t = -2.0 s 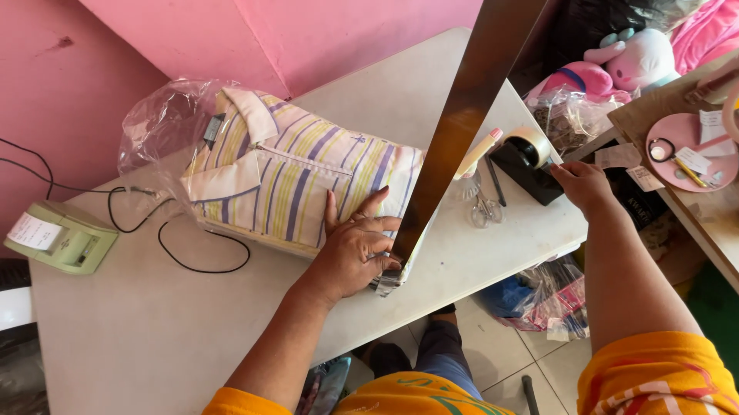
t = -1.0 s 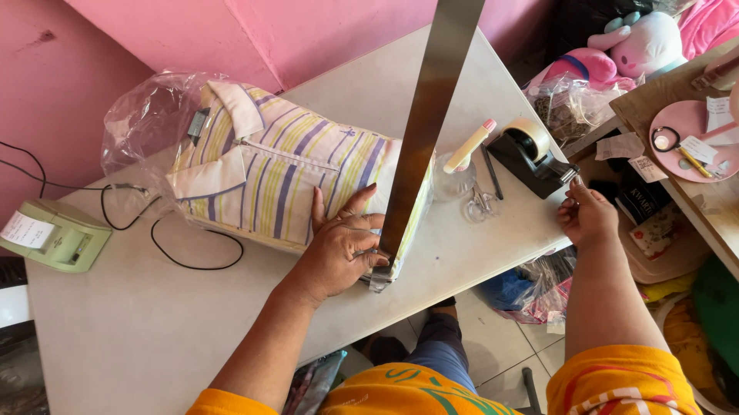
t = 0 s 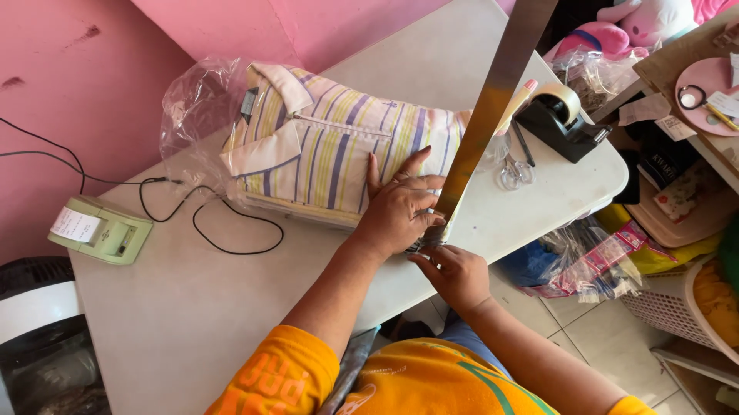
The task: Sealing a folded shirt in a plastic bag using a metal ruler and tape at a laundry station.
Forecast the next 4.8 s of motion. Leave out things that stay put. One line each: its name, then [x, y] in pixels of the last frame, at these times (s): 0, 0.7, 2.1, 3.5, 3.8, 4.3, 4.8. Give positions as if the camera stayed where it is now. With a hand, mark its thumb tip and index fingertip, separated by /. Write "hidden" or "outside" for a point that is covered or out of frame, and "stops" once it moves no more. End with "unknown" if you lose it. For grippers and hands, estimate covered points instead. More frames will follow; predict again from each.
long metal ruler: [487, 115] [485, 115] [478, 74] [473, 98] [481, 102] [479, 119] [476, 126]
left hand: [449, 222]/[437, 215] [443, 223]/[429, 218] [433, 224]/[418, 228] [442, 222]/[422, 220] stops
right hand: [414, 257]/[423, 252] [412, 245]/[434, 255] [583, 132]/[588, 133] [590, 164]/[586, 183] [526, 216]/[521, 220] [405, 270]/[410, 261] [404, 254]/[417, 259]

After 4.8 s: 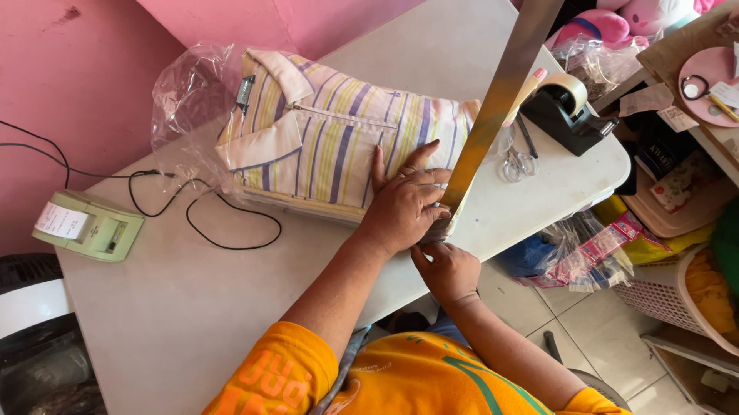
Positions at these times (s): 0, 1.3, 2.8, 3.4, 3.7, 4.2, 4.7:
folded striped shirt stack in clear plastic bag: [337, 142] [340, 144] [341, 140] [347, 138] [346, 139] [348, 153] [355, 156]
long metal ruler: [492, 112] [498, 100] [517, 73] [574, 40] [665, 89] [481, 119] [392, 167]
left hand: [453, 215]/[439, 206] [453, 214]/[440, 207] [458, 214]/[447, 201] [449, 239]/[452, 190] [445, 236]/[456, 207] [223, 161]/[164, 147] [238, 176]/[261, 172]
right hand: [411, 245]/[424, 250] [428, 253]/[462, 245] [491, 185]/[493, 170] [476, 155]/[504, 173] outside [496, 220]/[487, 199] [439, 237]/[430, 201]

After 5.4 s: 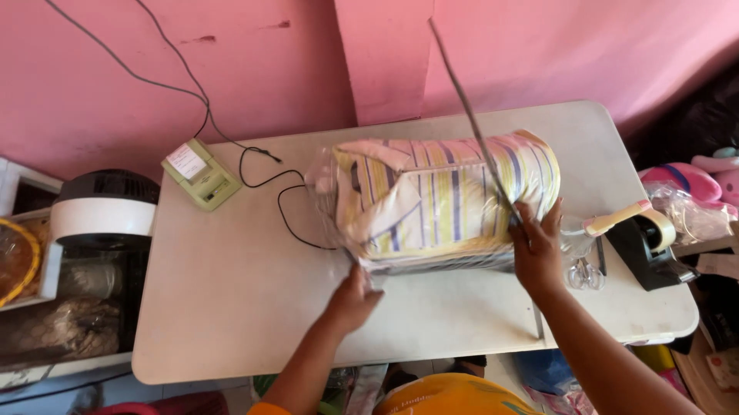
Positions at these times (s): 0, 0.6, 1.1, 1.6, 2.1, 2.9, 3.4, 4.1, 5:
folded striped shirt stack in clear plastic bag: [439, 201] [437, 207] [445, 208] [448, 209] [449, 211] [446, 207] [447, 204] [444, 205] [448, 213]
long metal ruler: [499, 187] [505, 148] [511, 204] [502, 165] [517, 218] stops
left hand: [385, 294]/[369, 275] [464, 360]/[462, 326] [364, 196]/[351, 175] [412, 262]/[384, 237] [440, 267]/[412, 221] [482, 287]/[486, 240] [471, 287]/[484, 238] [469, 285]/[482, 238] [395, 331]/[355, 261]
right hand: [508, 227]/[513, 201] [523, 189]/[518, 160] [504, 232]/[516, 196] [502, 194]/[502, 160] [514, 204]/[527, 196] [480, 144]/[478, 129] [466, 121]/[473, 132] [433, 128]/[442, 108] [535, 353]/[526, 272]

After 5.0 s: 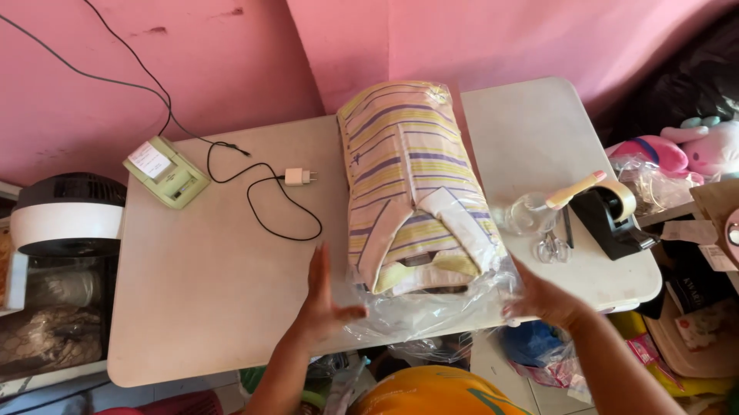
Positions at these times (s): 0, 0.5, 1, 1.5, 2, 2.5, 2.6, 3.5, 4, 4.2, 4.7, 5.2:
folded striped shirt stack in clear plastic bag: [413, 194] [413, 189] [419, 187] [411, 186] [411, 182] [409, 182] [407, 182] [418, 183] [429, 193] [426, 194] [421, 197] [413, 201]
clear spray bottle with cream and pink nozzle: [545, 207] [545, 207] [545, 207] [545, 207] [545, 207] [545, 207] [545, 207] [545, 207] [549, 212] [569, 224] [505, 380] [479, 334]
left hand: [367, 314]/[325, 248] [352, 325]/[338, 289] [355, 340]/[346, 316] [348, 351]/[345, 347] [354, 356]/[356, 350] [351, 349]/[343, 339] [353, 348]/[341, 322] [373, 326]/[354, 296] [409, 335]/[410, 326] [412, 328]/[419, 313] [405, 325]/[420, 305] [398, 368]/[410, 351]
right hand: [503, 324]/[495, 247] [521, 299]/[522, 266] [499, 356]/[507, 356] [398, 302]/[404, 287] [395, 290]/[400, 278] [421, 298]/[417, 290] [437, 289]/[431, 272] [517, 336]/[495, 306] [546, 203]/[612, 180] [575, 204]/[612, 175] [510, 402]/[469, 358] [459, 321]/[457, 294]

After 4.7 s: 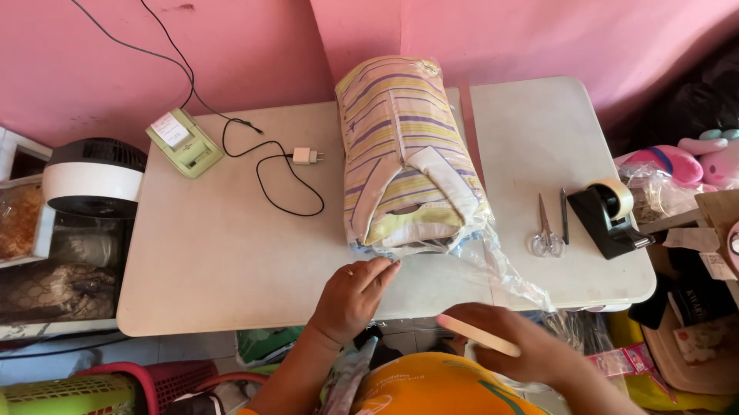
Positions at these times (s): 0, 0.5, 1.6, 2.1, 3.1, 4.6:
clear spray bottle with cream and pink nozzle: [476, 344] [460, 308] [474, 323] [593, 346] [537, 169] [537, 169]
left hand: [383, 282]/[397, 261] [371, 319]/[383, 302] [347, 300]/[357, 281] [340, 301]/[334, 266] [339, 310]/[326, 287] [344, 317]/[334, 297]
right hand: [477, 363]/[442, 320] [441, 293]/[440, 266] [459, 304]/[450, 294] [603, 345]/[570, 304] [495, 230]/[506, 223] [500, 224]/[499, 215]

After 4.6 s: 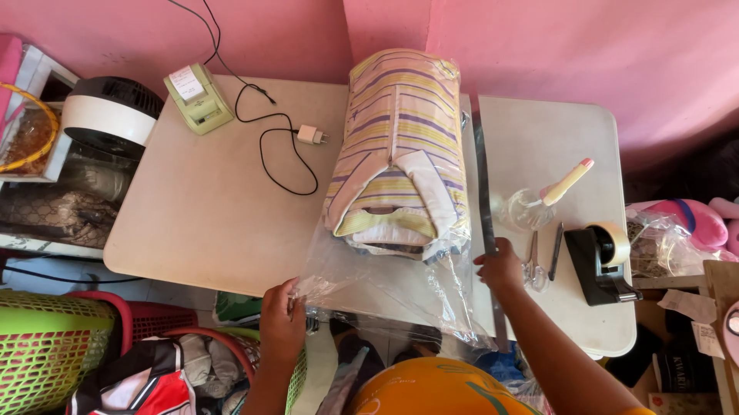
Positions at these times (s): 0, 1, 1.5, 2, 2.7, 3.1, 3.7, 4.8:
long metal ruler: [486, 213] [544, 190] [421, 288] [436, 290] [440, 286] [430, 288] [428, 286] [432, 278]
left hand: [302, 302]/[297, 281] [283, 298]/[283, 276] [280, 286]/[286, 274] [290, 295]/[293, 272] [278, 279]/[273, 284] [279, 272]/[275, 275] [288, 265]/[282, 268] [284, 260]/[278, 264]
right hand: [486, 251]/[488, 242] [507, 330]/[519, 315] [511, 322]/[483, 302] [505, 314]/[468, 293] [509, 321]/[480, 295] [498, 311]/[465, 289] [513, 328]/[474, 293] [499, 298]/[494, 291]

